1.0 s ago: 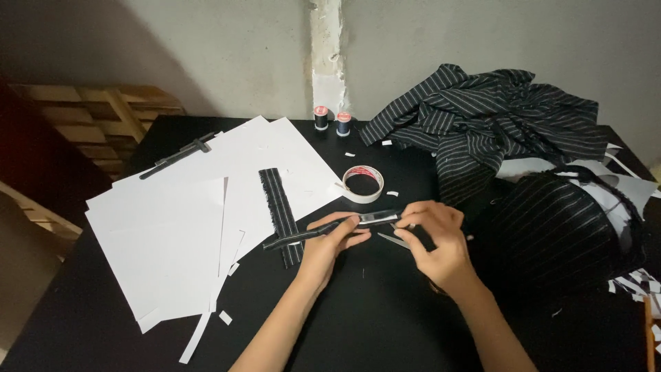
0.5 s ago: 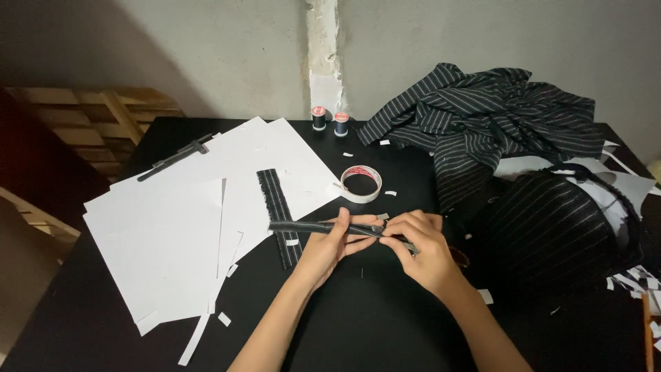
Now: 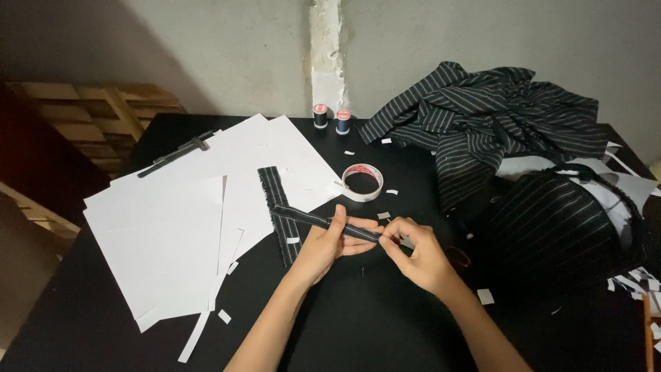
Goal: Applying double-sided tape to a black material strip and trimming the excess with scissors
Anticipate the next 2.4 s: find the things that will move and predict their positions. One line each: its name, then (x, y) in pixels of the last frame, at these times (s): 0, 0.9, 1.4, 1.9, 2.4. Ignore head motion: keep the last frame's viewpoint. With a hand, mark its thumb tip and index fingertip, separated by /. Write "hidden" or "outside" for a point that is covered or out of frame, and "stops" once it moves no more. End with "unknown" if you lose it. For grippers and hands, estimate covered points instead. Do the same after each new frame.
folded black pinstriped fabric strip: (335, 225) (357, 222) (345, 225) (339, 214) (357, 252)
left hand: (341, 201)/(377, 223) (370, 222)/(372, 220) (380, 232)/(375, 224) (326, 196)/(340, 213) (263, 185)/(264, 185)
right hand: (383, 240)/(387, 246) (381, 235)/(387, 240) (384, 233)/(397, 235) (381, 230)/(384, 223) (381, 246)/(377, 247)

